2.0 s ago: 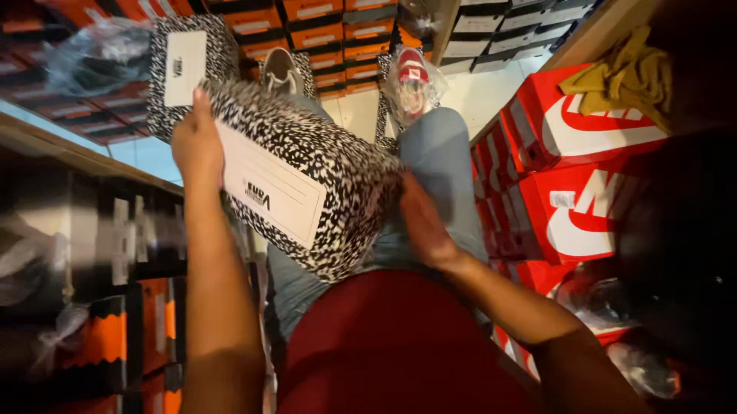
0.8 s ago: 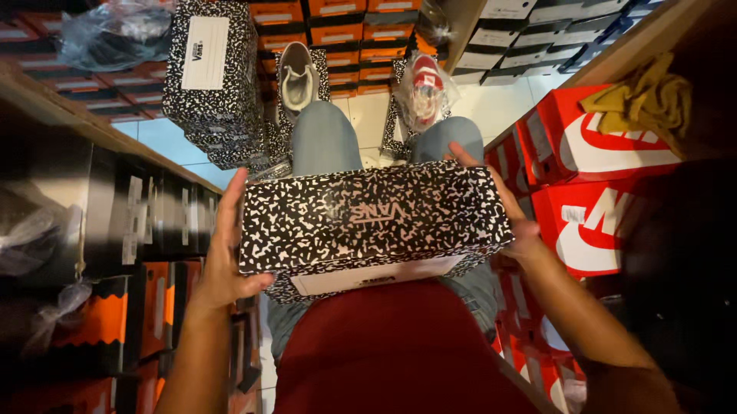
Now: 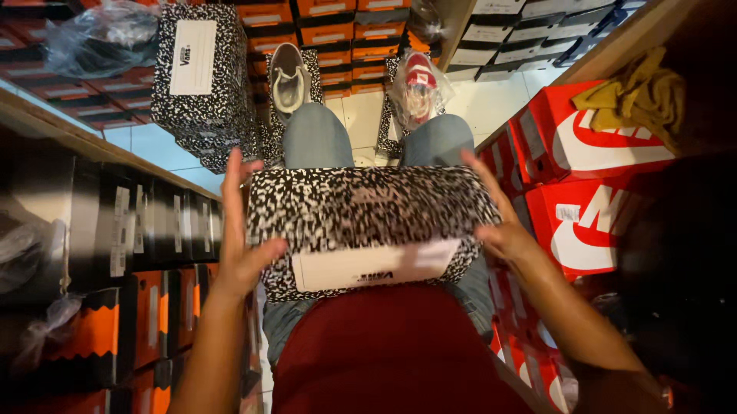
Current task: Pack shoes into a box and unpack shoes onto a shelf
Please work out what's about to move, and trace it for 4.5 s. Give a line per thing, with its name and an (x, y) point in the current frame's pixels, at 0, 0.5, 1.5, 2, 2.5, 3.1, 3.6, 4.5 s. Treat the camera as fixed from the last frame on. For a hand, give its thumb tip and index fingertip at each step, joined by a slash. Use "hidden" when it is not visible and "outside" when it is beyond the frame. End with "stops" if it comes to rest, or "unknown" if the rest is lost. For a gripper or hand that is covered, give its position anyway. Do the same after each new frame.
black-and-white speckled Vans shoebox: (371, 230) (352, 192) (295, 204) stops
left hand: (283, 252)/(230, 160) (282, 140)/(290, 151) (196, 156)/(235, 162) (191, 160)/(225, 166) (190, 163)/(223, 171) (195, 165)/(232, 168) (197, 166)/(236, 166) (196, 169)/(232, 171)
right hand: (474, 242)/(466, 156) (432, 133)/(409, 148) (380, 206)/(381, 178) (380, 203)/(375, 175) (378, 205)/(375, 176) (395, 233)/(394, 190) (406, 220)/(413, 178) (386, 196)/(376, 170)

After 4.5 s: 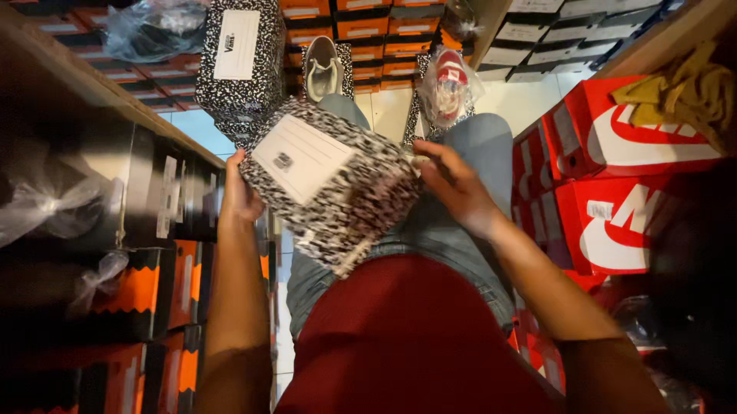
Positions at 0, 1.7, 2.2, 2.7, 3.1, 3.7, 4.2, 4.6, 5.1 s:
black-and-white speckled Vans shoebox: (330, 182) (340, 122) (371, 54) outside outside outside outside outside outside
right hand: (421, 181)/(412, 156) (376, 152)/(387, 148) unknown

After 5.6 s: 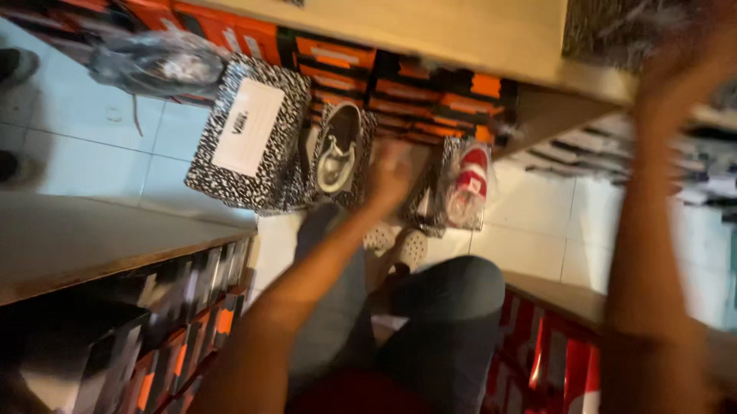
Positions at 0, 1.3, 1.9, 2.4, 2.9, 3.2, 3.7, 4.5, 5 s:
black-and-white speckled Vans shoebox: (250, 132) (267, 136) (419, 325) (454, 340) (427, 246) (387, 318) (382, 336) (385, 353) (379, 379)
Vans-printed tissue paper: hidden hidden hidden hidden hidden (440, 328) (433, 365) outside outside
left hand: (414, 159)/(409, 143) (241, 125)/(224, 142) (400, 357)/(366, 351) outside (412, 341)/(436, 339) (272, 351)/(273, 306) outside/(380, 392) (410, 407)/(416, 403) outside/(355, 404)
right hand: (730, 5)/outside (260, 137)/(301, 139) (476, 372)/(479, 323) unknown

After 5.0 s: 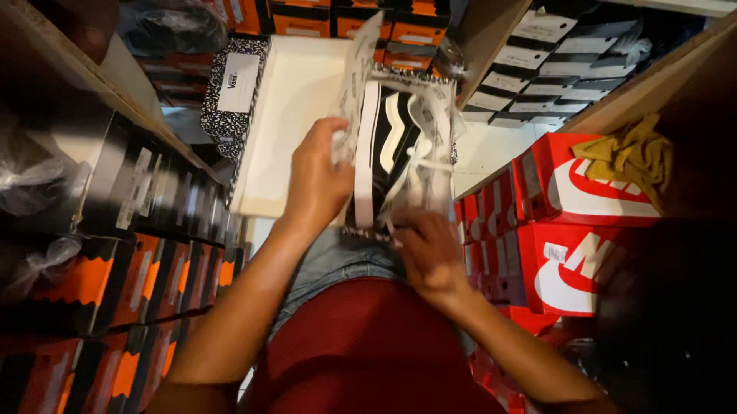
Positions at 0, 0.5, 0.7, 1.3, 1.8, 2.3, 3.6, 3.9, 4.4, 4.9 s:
black-and-white speckled Vans shoebox: (368, 149) (359, 184) (353, 182) (353, 182) (353, 182) (353, 182) (353, 182) (353, 182) (345, 122) (353, 170)
black Vans sneaker with white stripe: (386, 149) (386, 149) (386, 149) (390, 167) (385, 165) (380, 164) (361, 140) (338, 73) outside outside
Vans-printed tissue paper: (366, 103) (325, 162) (325, 162) (325, 162) (325, 162) (325, 162) (325, 162) (325, 162) (364, 132) (361, 169)
left hand: (346, 172)/(346, 130) (252, 214)/(262, 175) (307, 214)/(316, 172) (408, 250)/(376, 167) (401, 280)/(405, 202) (394, 259)/(382, 176) (341, 146)/(328, 109) (254, 32)/outside (350, 108)/(321, 64) (357, 183)/(353, 128)
right hand: (396, 251)/(396, 249) (415, 256)/(411, 254) (423, 179)/(429, 165) (404, 158)/(420, 141) (401, 200)/(397, 146) (402, 168)/(408, 149) (430, 112)/(415, 105) (456, 84)/(435, 61) (444, 3)/outside outside

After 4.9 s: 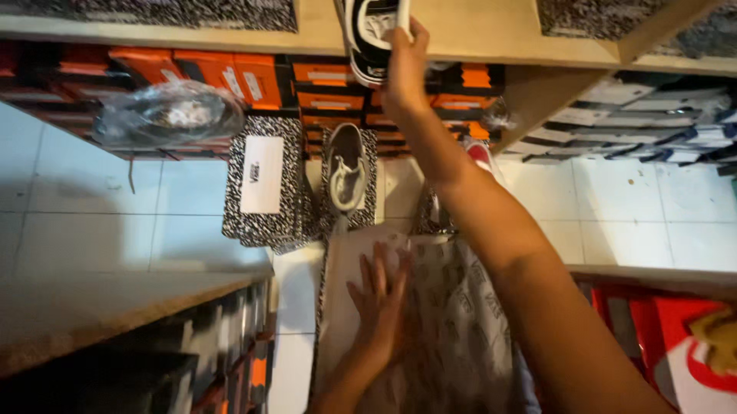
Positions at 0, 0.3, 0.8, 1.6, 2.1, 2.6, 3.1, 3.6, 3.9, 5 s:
black-and-white speckled Vans shoebox: (415, 328) (411, 325) (415, 372) stops
black Vans sneaker with white stripe: (374, 29) (344, 34) hidden hidden hidden hidden hidden hidden hidden hidden
black Vans sneaker with red tag: hidden hidden hidden hidden hidden outside (476, 402) (479, 406) outside outside
Vans-printed tissue paper: (420, 316) (422, 314) (453, 360) outside outside outside outside stops
left hand: (416, 332)/(409, 264) (401, 330)/(416, 261) (418, 339)/(451, 297) (426, 396)/(385, 317) outside/(549, 353) outside outside outside outside outside
right hand: (390, 28)/(406, 11) (357, 4)/outside (457, 357)/(452, 337) outside outside outside outside (485, 379)/(488, 330) (492, 384)/(490, 340) outside/(567, 394)

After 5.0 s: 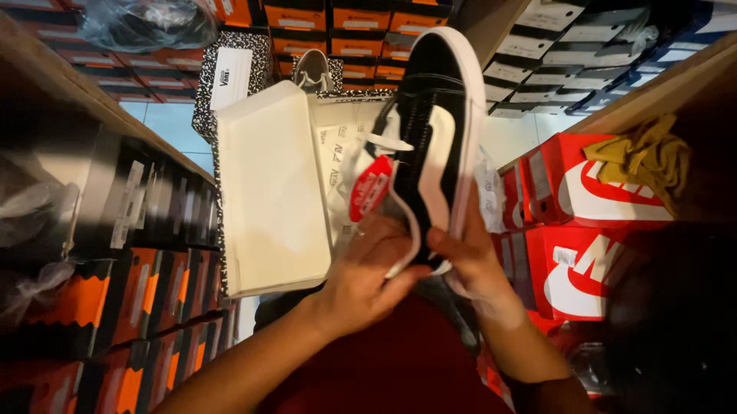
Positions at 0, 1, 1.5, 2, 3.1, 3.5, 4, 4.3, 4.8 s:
black-and-white speckled Vans shoebox: (317, 190) hidden hidden (332, 187) (352, 182) (341, 178) (336, 183) (337, 183) (342, 179)
black Vans sneaker with red tag: (428, 155) outside outside outside hidden hidden hidden hidden hidden
Vans-printed tissue paper: (346, 173) (346, 173) (346, 173) (346, 173) (432, 209) (419, 196) (416, 187) (405, 188) (417, 187)
right hand: (423, 236)/(461, 172) outside outside outside (465, 163)/(465, 150) (440, 154)/(431, 154) (341, 235)/(342, 218) (424, 156)/(395, 151) (494, 144)/(489, 139)

